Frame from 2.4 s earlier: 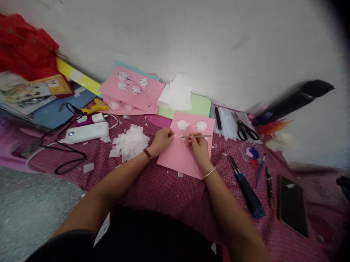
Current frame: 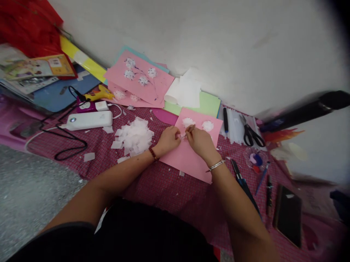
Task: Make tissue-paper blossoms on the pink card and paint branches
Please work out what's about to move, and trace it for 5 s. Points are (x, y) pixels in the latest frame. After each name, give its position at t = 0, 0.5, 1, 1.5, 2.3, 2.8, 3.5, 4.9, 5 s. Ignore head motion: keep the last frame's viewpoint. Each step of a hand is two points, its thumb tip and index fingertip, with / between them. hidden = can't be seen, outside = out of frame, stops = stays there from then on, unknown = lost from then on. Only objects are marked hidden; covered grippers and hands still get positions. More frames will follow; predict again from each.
wooden-handled brush: (189, 130) (207, 134) (205, 135) (201, 135) (197, 135) (194, 136) (209, 135) (133, 163) (137, 164)
left hand: (177, 137)/(179, 136) (178, 136)/(179, 139) (175, 138)/(180, 136) (180, 137)/(179, 139) (176, 139)/(180, 142) (172, 136)/(176, 137) (172, 127)/(175, 125) (68, 144)/(73, 129) (60, 194)/(80, 166)
right hand: (187, 132)/(186, 133) (202, 132)/(200, 134) (201, 134)/(199, 136) (196, 134)/(193, 135) (191, 135)/(189, 136) (190, 136)/(187, 137) (208, 132)/(205, 134) (131, 173)/(129, 175) (133, 173)/(131, 175)

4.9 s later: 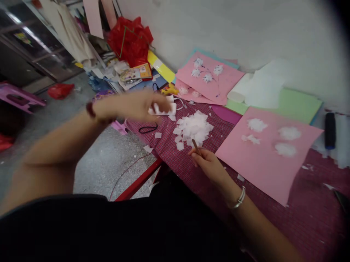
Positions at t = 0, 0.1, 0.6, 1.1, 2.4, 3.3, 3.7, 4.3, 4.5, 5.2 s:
wooden-handled brush: (196, 147) (198, 149) (249, 148) (263, 166) (299, 154) (285, 145) (272, 147) (298, 165) (296, 164) (292, 167)
white tissue square: (148, 148) (148, 148) (170, 139) (243, 170) (265, 136) (251, 139) stops
left hand: (160, 118)/(163, 109) (144, 153)/(158, 137) (170, 141)/(168, 140) (248, 172)/(240, 170) (262, 135)/(258, 134) (253, 139)/(253, 137) (254, 131)/(253, 132) (237, 118)/(237, 119) (204, 128)/(205, 129) (190, 145)/(197, 147)
right hand: (193, 154)/(190, 156) (194, 156)/(191, 158) (234, 154)/(230, 153) (246, 169)/(249, 177) (297, 150)/(283, 150) (277, 142)/(266, 141) (267, 145)/(256, 142) (289, 161)/(277, 159) (292, 160)/(283, 158) (285, 161)/(276, 160)

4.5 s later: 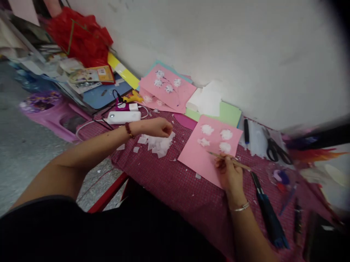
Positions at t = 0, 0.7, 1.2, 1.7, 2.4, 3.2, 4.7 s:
wooden-handled brush: (230, 159) (228, 162) (228, 162) (226, 155) (225, 149) (226, 149) (233, 155)
white tissue square: hidden (161, 152) (162, 146) (203, 136) (202, 140) stops
left hand: (166, 136)/(166, 138) (155, 154)/(162, 154) (166, 146)/(163, 150) (201, 136)/(202, 135) (198, 138)/(198, 139) (201, 140)/(202, 139) (212, 112)/(212, 111)
right hand: (227, 156)/(223, 155) (224, 158)/(219, 157) (223, 158)/(219, 158) (224, 153)/(218, 151) (223, 146)/(217, 145) (226, 146)/(221, 146) (230, 152)/(224, 151)

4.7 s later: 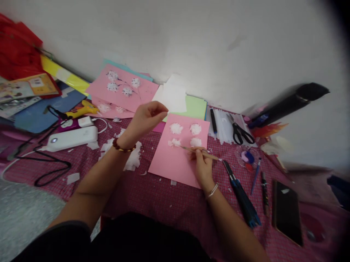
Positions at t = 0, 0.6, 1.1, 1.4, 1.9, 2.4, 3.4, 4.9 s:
wooden-handled brush: (201, 153) (197, 154) (197, 154) (196, 154) (192, 151) (194, 151) (186, 154) (192, 155)
white tissue square: hidden hidden (134, 160) (126, 155) (169, 147) (174, 147) stops
left hand: (165, 116)/(166, 115) (141, 157)/(140, 158) (133, 164)/(133, 164) (130, 152)/(128, 155) (168, 145)/(166, 147) (172, 145)/(174, 145) (170, 129)/(172, 127) unknown
right hand: (197, 150)/(192, 151) (193, 151)/(189, 153) (192, 151)/(188, 153) (193, 151)/(188, 153) (189, 149)/(184, 153) (191, 148)/(186, 149) (183, 155)/(178, 152) (191, 153)/(187, 154)

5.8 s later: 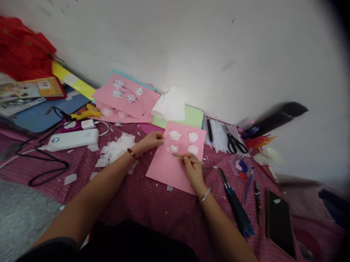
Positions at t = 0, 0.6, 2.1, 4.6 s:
white tissue square: (166, 143) (169, 147) hidden (171, 151)

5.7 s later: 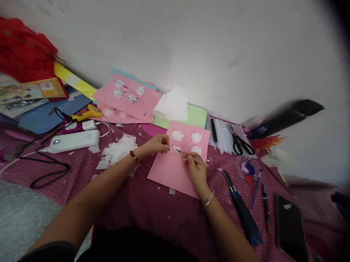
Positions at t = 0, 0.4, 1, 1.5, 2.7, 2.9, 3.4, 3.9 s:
wooden-handled brush: (192, 158) (192, 159) (191, 158) (192, 161) (202, 160) (208, 180) (204, 187) (193, 172)
white tissue square: hidden hidden hidden hidden hidden hidden (106, 163) (119, 144)
left hand: (167, 149)/(168, 147) (166, 148)/(170, 140) (170, 150)/(172, 151) (170, 150)/(174, 148) (147, 142)/(146, 143) (122, 148)/(124, 150) (101, 173)/(105, 169) (118, 147)/(118, 146)
right hand: (190, 156)/(185, 157) (188, 156)/(183, 157) (189, 155)/(184, 156) (188, 159)/(184, 160) (203, 160)/(196, 159) (205, 176)/(201, 174) (199, 182)/(195, 180) (190, 169)/(185, 168)

